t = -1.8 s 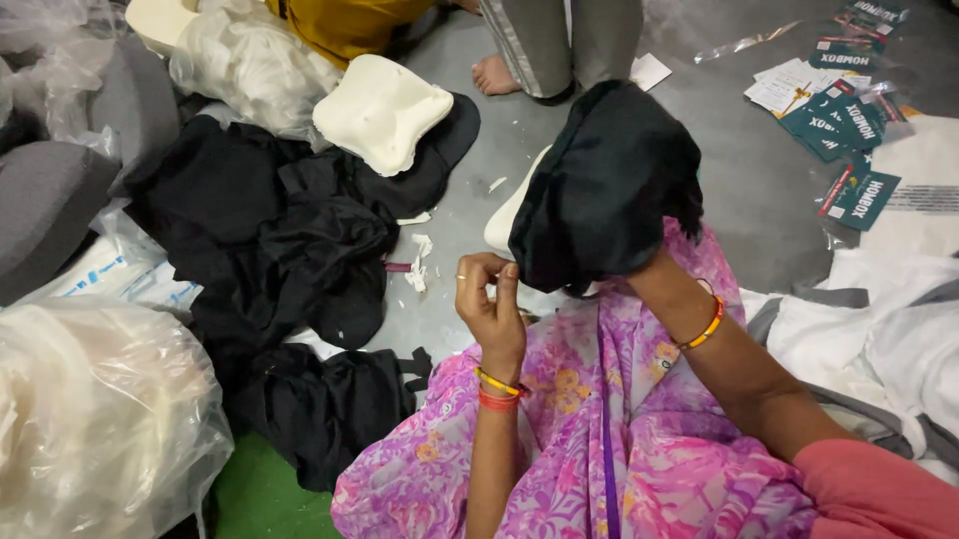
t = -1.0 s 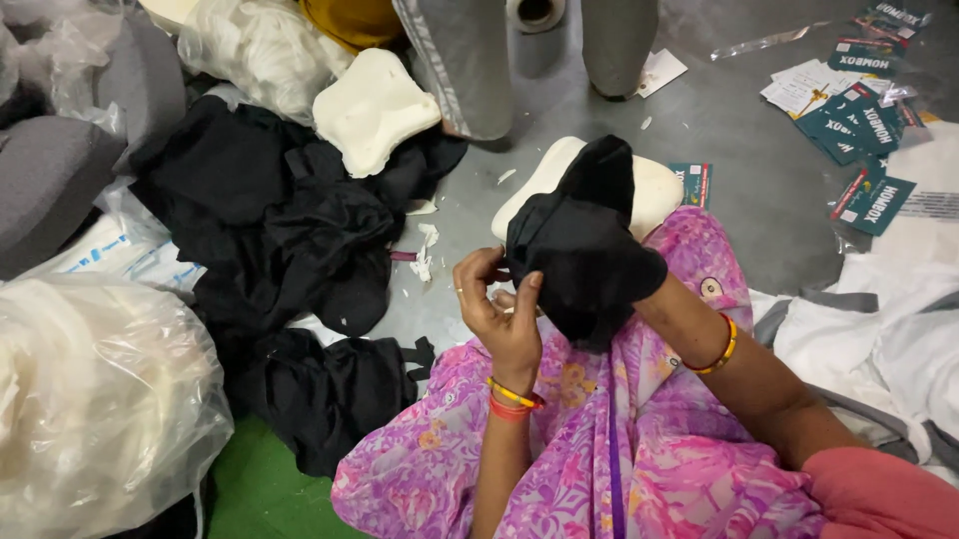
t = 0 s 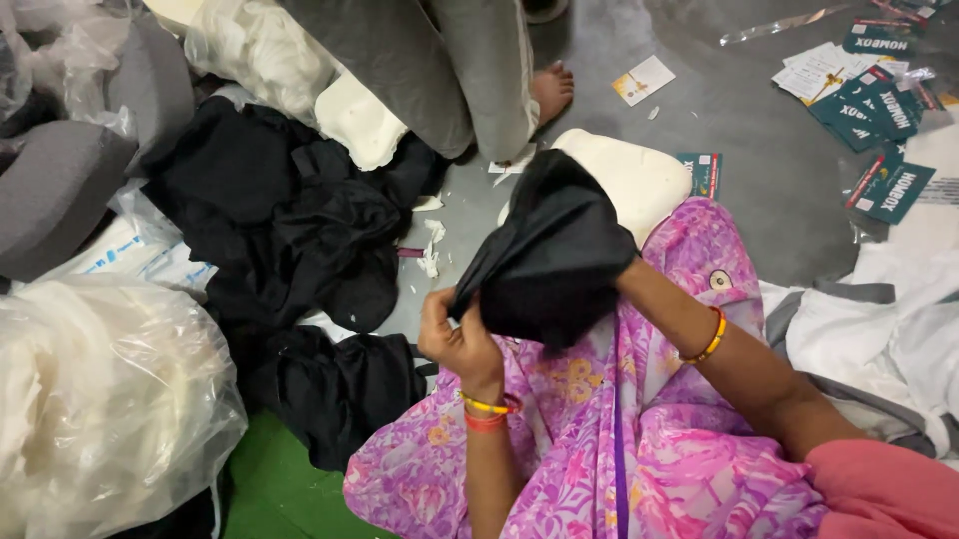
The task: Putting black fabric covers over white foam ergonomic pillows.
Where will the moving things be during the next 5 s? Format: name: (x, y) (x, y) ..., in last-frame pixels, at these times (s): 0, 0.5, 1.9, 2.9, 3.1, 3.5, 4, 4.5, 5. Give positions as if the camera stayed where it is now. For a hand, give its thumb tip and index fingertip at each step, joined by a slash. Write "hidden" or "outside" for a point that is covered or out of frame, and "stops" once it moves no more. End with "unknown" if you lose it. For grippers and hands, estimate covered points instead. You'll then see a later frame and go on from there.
black fabric pillow cover with buckle strap: (550, 255) (557, 259) (583, 160) (638, 251) (636, 248) (635, 253) (639, 247) (625, 257) (616, 256)
left hand: (471, 289)/(464, 295) (497, 255)/(456, 226) (469, 173)/(459, 171) (610, 357)/(592, 358) (577, 321)/(565, 324) (583, 333)/(574, 330) (599, 331)/(593, 311) (579, 344)/(572, 339) (577, 352)/(567, 345)
right hand: (611, 328)/(587, 315) (546, 233)/(521, 233) (638, 67)/(640, 72) (766, 272)/(745, 270) (743, 256)/(754, 246) (742, 286)/(751, 270) (735, 272)/(743, 257) (714, 300)/(723, 277) (687, 277)/(715, 251)

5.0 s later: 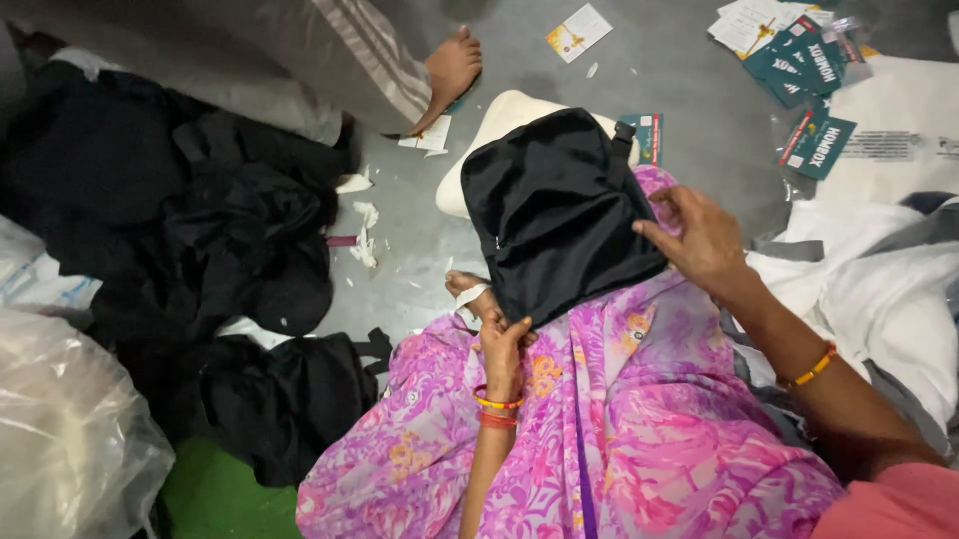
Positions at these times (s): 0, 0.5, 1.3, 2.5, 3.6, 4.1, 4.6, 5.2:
black fabric pillow cover with buckle strap: (559, 214) (533, 227) (494, 239) (559, 217) (547, 239) (530, 250) (489, 254) (475, 255)
white contoured foam pillow: (517, 153) (517, 153) (517, 153) (517, 153) (521, 151) (512, 134) (519, 183) (529, 257)
left hand: (526, 317)/(515, 310) (515, 310)/(501, 321) (364, 289)/(348, 287) (458, 229)/(444, 229) (478, 272)/(472, 262) (443, 289)/(446, 303) (452, 291)/(413, 287) (442, 259)/(480, 224)
right hand: (633, 233)/(658, 203) (461, 173)/(450, 148) (540, 114)/(516, 94) (620, 176)/(640, 146) (563, 114)/(574, 99) (529, 132)/(538, 90) unknown

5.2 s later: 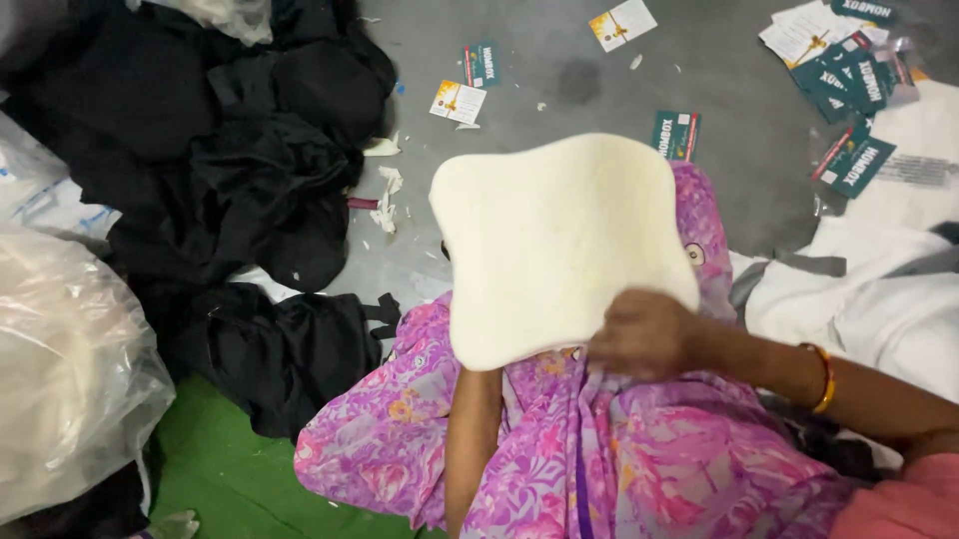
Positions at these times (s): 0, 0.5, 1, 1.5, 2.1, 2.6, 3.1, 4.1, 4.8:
black fabric pillow cover with buckle strap: (513, 236) (503, 230) (503, 230) (503, 230) (503, 230) (503, 230) (523, 237) (480, 184) (499, 91)
white contoured foam pillow: (565, 247) (593, 252) (647, 168) (674, 241) (652, 285) (647, 288) (634, 276) (627, 264) (657, 203)
left hand: (473, 239)/(514, 211) (498, 223)/(526, 207) (467, 206)/(486, 180) (606, 311)/(497, 219) (611, 271)/(559, 243) (661, 231)/(605, 186) (533, 210)/(511, 196) (514, 210)/(509, 200) (469, 181)/(463, 166)
right hand: (601, 373)/(593, 355) (589, 365)/(576, 330) (700, 178)/(733, 47) (635, 131)/(605, 71) (589, 253)/(573, 207) (641, 310)/(612, 215) (634, 301)/(647, 182) (559, 292)/(529, 197) (548, 246)/(538, 136)

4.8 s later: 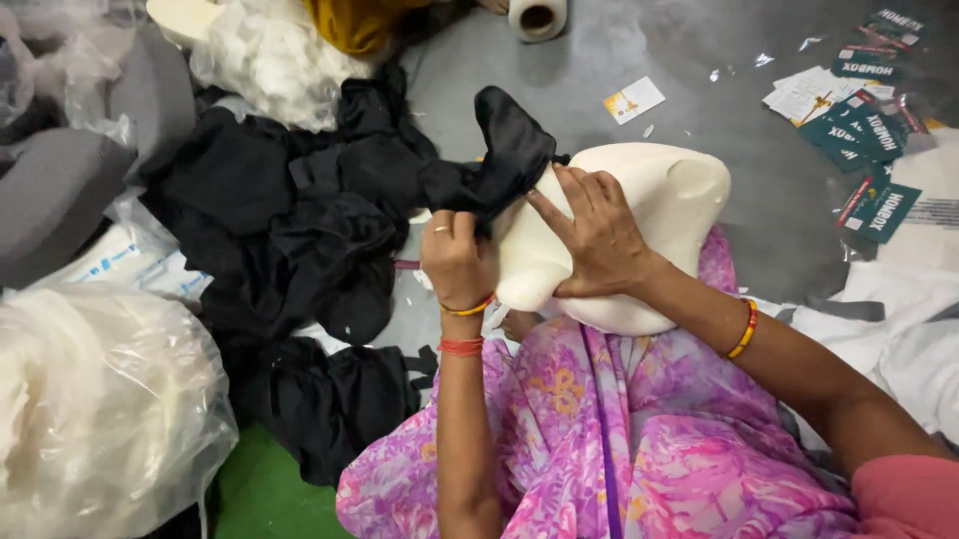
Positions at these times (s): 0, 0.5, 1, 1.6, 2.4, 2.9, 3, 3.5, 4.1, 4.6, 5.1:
black fabric pillow cover with buckle strap: (494, 157) (524, 152) (536, 173) (579, 135) (552, 171) (547, 184) (545, 194) (516, 223) (490, 191) (508, 213) (518, 235)
white contoured foam pillow: (614, 237) (630, 238) (641, 245) (646, 248) (644, 268) (648, 273) (643, 273) (646, 286) (594, 284) (569, 339) (562, 355)
left hand: (478, 232)/(472, 219) (502, 237)/(495, 236) (557, 246)/(547, 243) (556, 247)/(534, 225) (557, 278)/(536, 254) (553, 264)/(550, 253) (563, 276)/(559, 270) (562, 252)/(549, 234) (530, 247)/(493, 232) (526, 294)/(499, 268) (525, 296)/(487, 284)
right hand: (551, 284)/(531, 190) (559, 259)/(565, 166) (564, 237)/(587, 158) (581, 203)/(645, 131) (547, 242)/(607, 175) (560, 254)/(600, 188) (566, 250)/(598, 190) (577, 278)/(574, 225) (592, 285)/(607, 215) (552, 243)/(536, 206) (562, 277)/(562, 270)

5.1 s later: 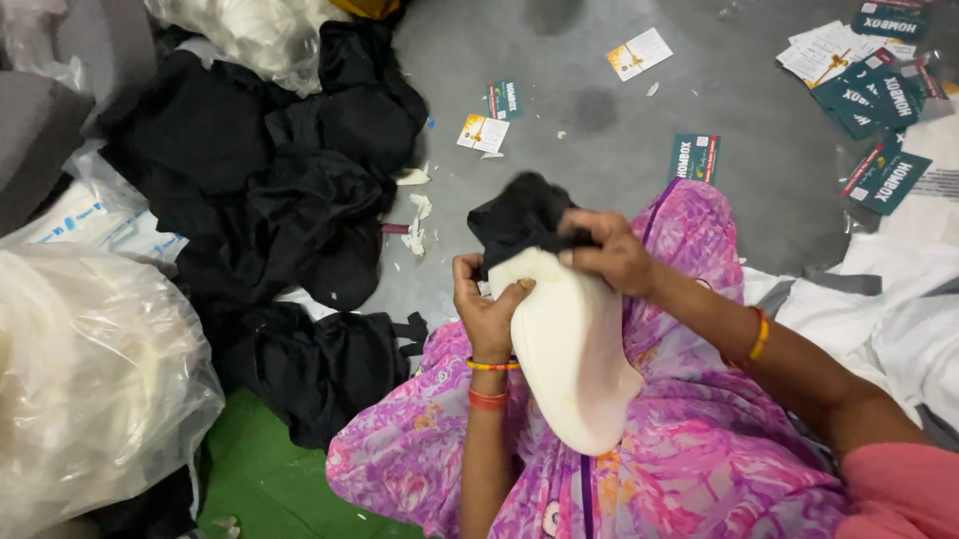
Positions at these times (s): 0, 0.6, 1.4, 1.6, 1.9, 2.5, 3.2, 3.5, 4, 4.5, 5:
black fabric pillow cover with buckle strap: (523, 219) (502, 228) (492, 232) (504, 224) (512, 212) (515, 212) (514, 218) (527, 223) (535, 249) (527, 235) (558, 197)
white contoured foam pillow: (566, 341) (574, 337) (577, 338) (584, 340) (595, 336) (591, 336) (594, 338) (585, 350) (588, 357) (608, 326) (639, 289)
left hand: (529, 281)/(490, 268) (546, 300)/(499, 292) (544, 308)/(499, 270) (551, 300)/(508, 275) (566, 298)/(525, 271) (577, 308)/(542, 261) (571, 310)/(532, 275) (537, 321)/(510, 287) (532, 321)/(511, 323) (554, 323)/(535, 312) (486, 286)/(455, 260)
right hand: (568, 261)/(568, 254) (560, 251)/(565, 229) (553, 239)/(556, 228) (561, 237)/(560, 227) (564, 228)/(559, 211) (566, 224)/(572, 211) (570, 223)/(566, 211) (590, 252)/(587, 244) (584, 296)/(587, 279) (600, 314)/(604, 232) (678, 241)/(641, 180)

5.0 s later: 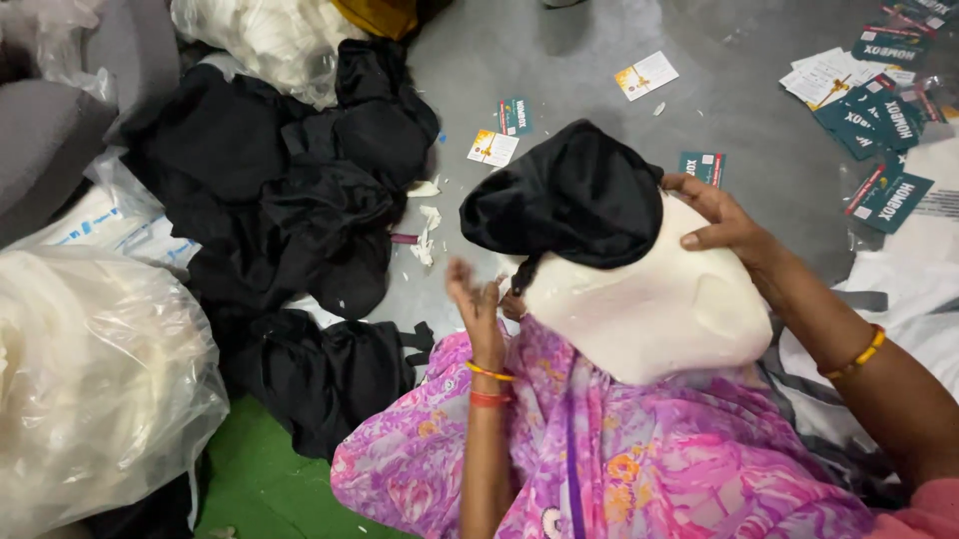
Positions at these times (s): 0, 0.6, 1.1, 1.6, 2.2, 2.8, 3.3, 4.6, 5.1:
black fabric pillow cover with buckle strap: (566, 199) (512, 181) (521, 194) (534, 183) (541, 184) (521, 190) (512, 198) (517, 192) (505, 215)
white contoured foam pillow: (644, 292) (572, 276) (577, 290) (588, 268) (597, 278) (596, 273) (596, 274) (599, 278) (594, 288)
left hand: (492, 285)/(462, 259) (489, 268)/(469, 239) (473, 270)/(473, 253) (478, 266)/(480, 251) (510, 255)/(504, 240) (479, 240)/(481, 248) (474, 248)/(469, 233) (498, 251)/(494, 252) (530, 285)/(508, 267)
right hand: (684, 245)/(649, 185) (627, 203)/(624, 188) (590, 231)/(580, 219) (536, 345)/(525, 278) (557, 353)/(543, 302) (554, 337)/(543, 298) (602, 301)/(597, 260) (593, 313)/(567, 286) (557, 350)/(550, 293)

